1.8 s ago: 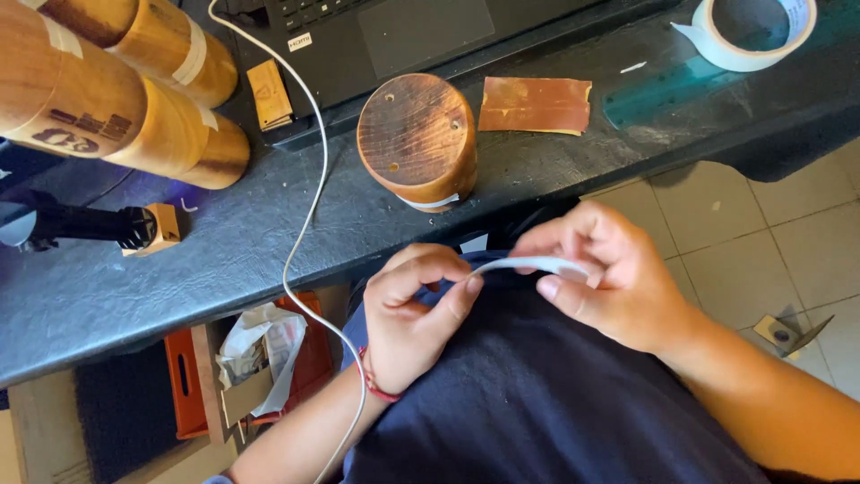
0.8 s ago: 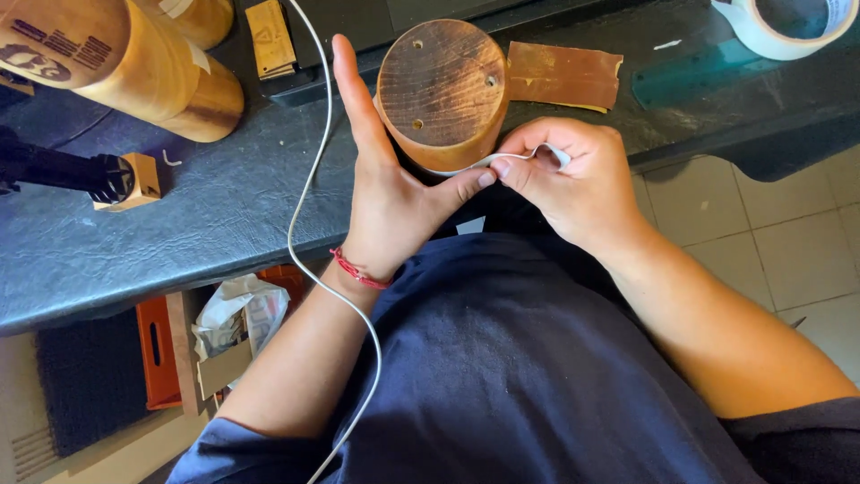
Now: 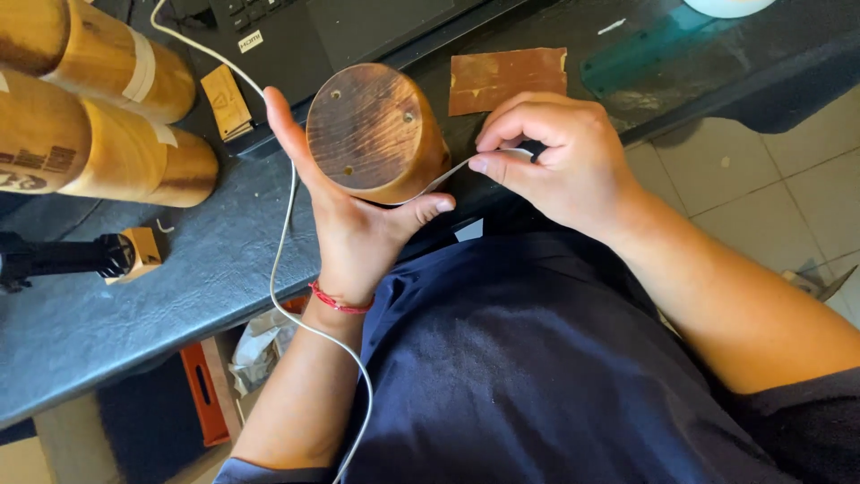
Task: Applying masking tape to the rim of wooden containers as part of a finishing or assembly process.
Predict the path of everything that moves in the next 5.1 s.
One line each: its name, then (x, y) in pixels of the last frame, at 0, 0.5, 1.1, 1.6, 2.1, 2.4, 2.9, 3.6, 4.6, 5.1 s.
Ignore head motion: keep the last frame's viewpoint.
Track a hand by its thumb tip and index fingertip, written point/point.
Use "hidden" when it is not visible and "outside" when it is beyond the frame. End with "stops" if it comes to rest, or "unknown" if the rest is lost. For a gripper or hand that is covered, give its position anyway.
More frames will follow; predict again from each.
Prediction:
wooden cup with dark three-holed base: (371, 132) (370, 138) (374, 142) (375, 148) (363, 157) (365, 153) (369, 152) (373, 140) (397, 134) (403, 140)
light wooden cup with pale interior: hidden (439, 160) (447, 166) (448, 167) (438, 171) (440, 169) (443, 169) hidden hidden (387, 214)
strip of masking tape: (442, 179) (446, 164) (437, 162) (437, 159) (434, 161) (432, 158) (433, 162) (443, 165) (408, 207) (395, 213)
left hand: (447, 203)/(262, 99) (443, 183)/(375, 133) (442, 183)/(395, 142) (442, 186)/(391, 146) (431, 202)/(352, 138) (435, 195)/(372, 143) (437, 194)/(373, 144) (446, 194)/(366, 128) (369, 216)/(349, 110) (354, 185)/(346, 153)
right hand: (468, 159)/(482, 151) (458, 128)/(479, 131) (435, 125)/(455, 121) (434, 117)/(431, 122) (428, 103)/(429, 103) (428, 112)/(430, 111) (420, 121)/(412, 107) (448, 169)/(399, 100) (454, 187)/(426, 132) (446, 177)/(444, 134)

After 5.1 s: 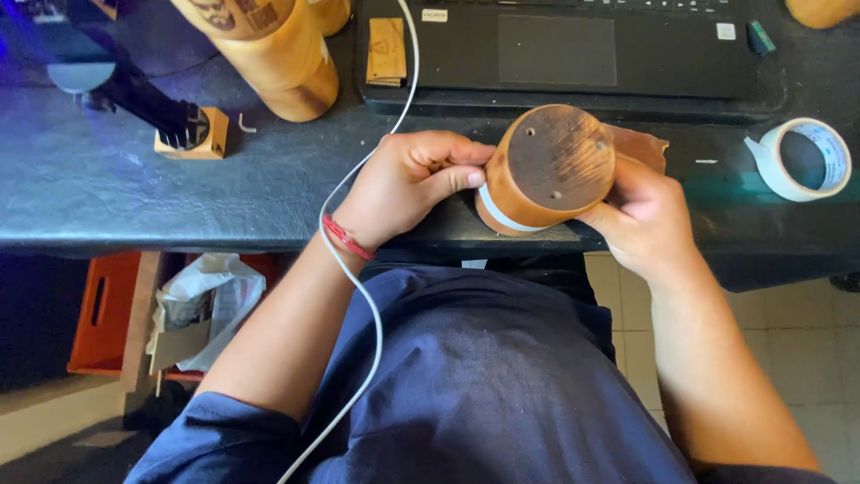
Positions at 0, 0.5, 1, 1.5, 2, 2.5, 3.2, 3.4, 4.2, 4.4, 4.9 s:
wooden cup with dark three-holed base: (552, 164) (563, 172) (525, 195) (524, 200) (524, 199) (528, 201) (522, 200) (521, 200) (516, 193) (510, 189) (518, 193)
light wooden cup with pale interior: (494, 216) (490, 200) (491, 187) (486, 195) (486, 195) (490, 199) (487, 205) (485, 204) (489, 204) (484, 207) (478, 179)
strip of masking tape: (504, 219) (514, 228) (512, 228) (516, 239) (513, 236) (515, 225) (516, 225) (515, 225) (513, 221) (510, 223) (516, 229)
left hand: (490, 179)/(497, 150) (513, 240)/(484, 193) (511, 235)/(488, 214) (500, 244)/(488, 245) (493, 237)/(484, 241) (525, 247)/(513, 145) (529, 248)/(518, 145) (528, 246)/(517, 146) (528, 244)/(519, 149) (524, 256)/(508, 148) (504, 228)/(486, 223)
right hand: (565, 210)/(573, 175) (623, 200)/(589, 104) (500, 136)/(467, 95) (500, 135)/(466, 95) (499, 137)/(486, 135) (500, 136)/(516, 149) (501, 138)/(519, 159) (505, 135)/(518, 156) (505, 133)/(501, 153) stops

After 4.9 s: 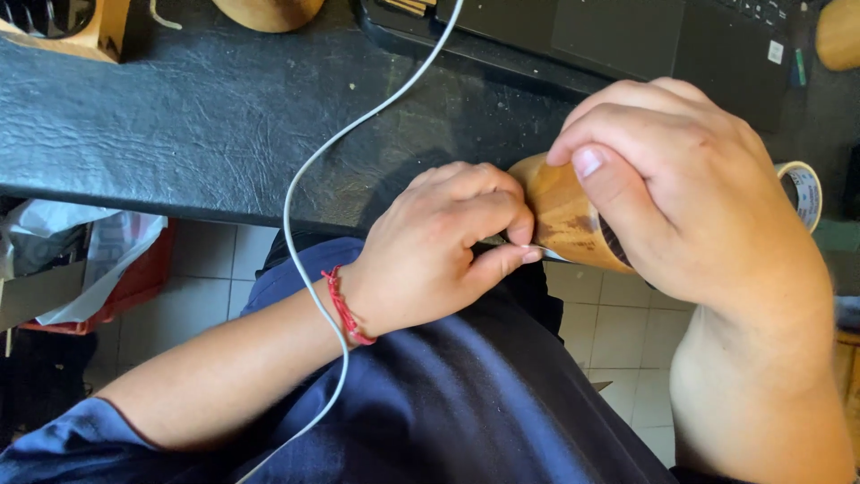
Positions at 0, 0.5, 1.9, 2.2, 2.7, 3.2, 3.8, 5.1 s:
wooden cup with dark three-holed base: (579, 221) (580, 222) (581, 222) (581, 223) (575, 225) (575, 228) (618, 195) (601, 189)
light wooden cup with pale interior: (525, 184) (525, 184) (524, 213) (523, 206) hidden hidden (586, 272) hidden
left hand: (540, 253)/(519, 242) (549, 260)/(525, 245) (545, 264)/(578, 140) (528, 237)/(579, 151) (604, 287)/(568, 134) (557, 266)/(572, 164) (577, 290)/(614, 127) (566, 283)/(594, 156)
right hand: (589, 142)/(565, 162) (595, 143)/(567, 162) (584, 145)/(578, 166) (584, 146)/(583, 170) (586, 144)/(591, 173) (583, 154)/(581, 161) unknown

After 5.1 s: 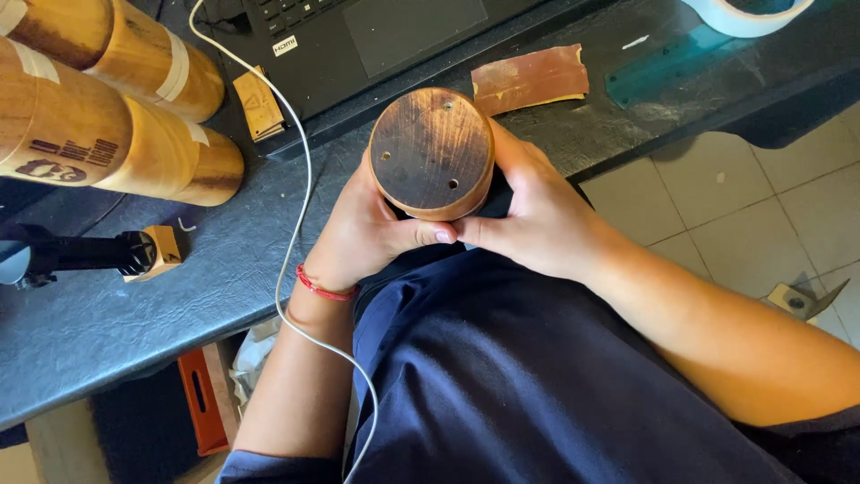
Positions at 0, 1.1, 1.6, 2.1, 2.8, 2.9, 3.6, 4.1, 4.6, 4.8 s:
wooden cup with dark three-holed base: (431, 153) (430, 156) (427, 154) (427, 154) (424, 159) (425, 158) (453, 212) (488, 329) (491, 398) (539, 423)
light wooden cup with pale interior: hidden hidden hidden hidden hidden hidden hidden (475, 228) (487, 287) (490, 323)
strip of masking tape: hidden hidden hidden hidden hidden hidden (417, 123) (489, 267) (506, 348) (518, 398)
left hand: (449, 239)/(426, 130) (453, 239)/(432, 135) (450, 237)/(437, 145) (452, 235)/(441, 153) (453, 237)/(427, 152) (453, 237)/(426, 152) (466, 253)/(428, 143) (454, 287)/(465, 281) (474, 371)/(488, 367) (480, 416)/(500, 419)
right hand: (440, 226)/(449, 122) (489, 172)/(461, 127) (480, 199)/(474, 116) (494, 182)/(456, 125) (490, 235)/(488, 150) (491, 235)/(487, 149) (508, 212)/(482, 140) (529, 256)/(474, 215) (528, 338)/(465, 257) (526, 379)/(462, 281)

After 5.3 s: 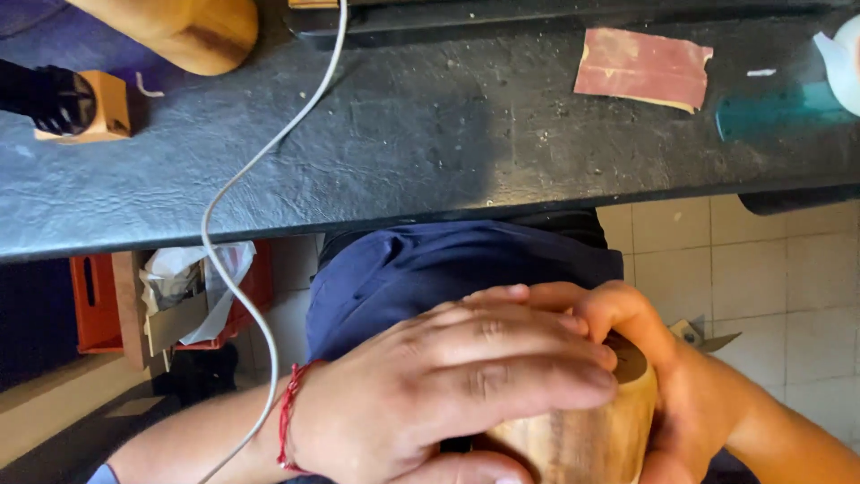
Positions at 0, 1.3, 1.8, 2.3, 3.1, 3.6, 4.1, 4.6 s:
wooden cup with dark three-holed base: hidden (555, 429) (394, 280) (432, 253) (559, 29) (520, 103) (512, 117) (557, 22)
light wooden cup with pale interior: (585, 423) (622, 331) (559, 165) (535, 108) hidden (449, 182) (437, 186) (429, 183)
strip of masking tape: hidden (673, 444) (604, 96) (593, 55) (501, 164) (398, 285) stops
left hand: (521, 479)/(595, 386) outside/(498, 240) (344, 340)/(325, 115) (372, 230)/(420, 95) (416, 173)/(514, 45) (477, 193)/(450, 106) (474, 183)/(447, 107) (421, 132)/(433, 53)
right hand: outside/(579, 343) (709, 407)/(641, 250) (634, 130)/(554, 111) (586, 116)/(567, 80) (520, 189)/outside (524, 162)/outside (517, 178)/(467, 23) (577, 96)/outside

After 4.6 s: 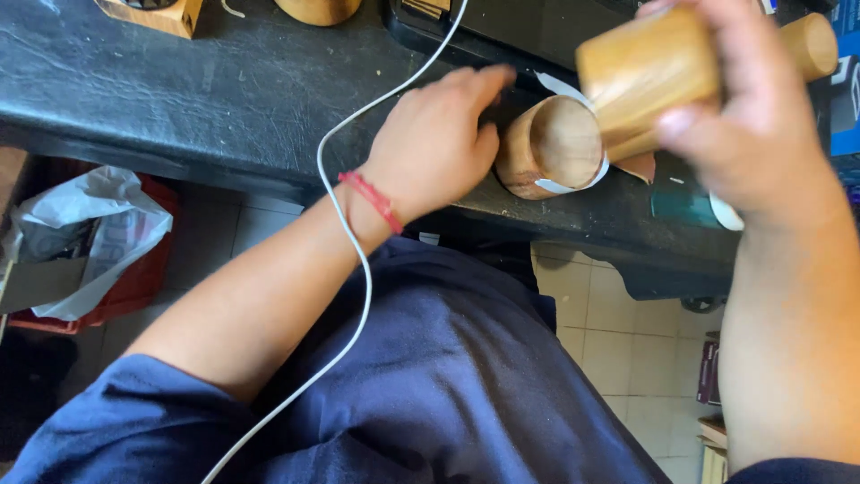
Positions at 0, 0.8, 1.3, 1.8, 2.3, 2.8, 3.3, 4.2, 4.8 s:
wooden cup with dark three-holed base: (649, 77) (585, 119) (591, 130) (606, 123) (593, 124) (587, 120) (637, 115) (624, 115) (617, 125)
light wooden cup with pale interior: (548, 148) (548, 148) (548, 148) (548, 148) (549, 183) (555, 187) (560, 183) hidden hidden
strip of masking tape: (597, 175) (554, 185) (559, 184) (556, 186) (563, 184) (562, 186) (562, 186) hidden hidden
left hand: (485, 133)/(512, 79) (541, 77)/(544, 84) (538, 76)/(542, 85) (508, 117)/(521, 98) (534, 158)/(545, 114) (531, 159)/(541, 113) (535, 157)/(546, 113) (602, 191)/(620, 131) (591, 182)/(617, 137)
right hand: (662, 119)/(658, 4) (574, 170)/(573, 53) (582, 179)/(575, 64) (701, 112)/(717, 1) (614, 178)/(625, 133) (655, 178)/(680, 124) (693, 158)/(629, 144) (694, 171)/(623, 153) (671, 178)/(670, 149)

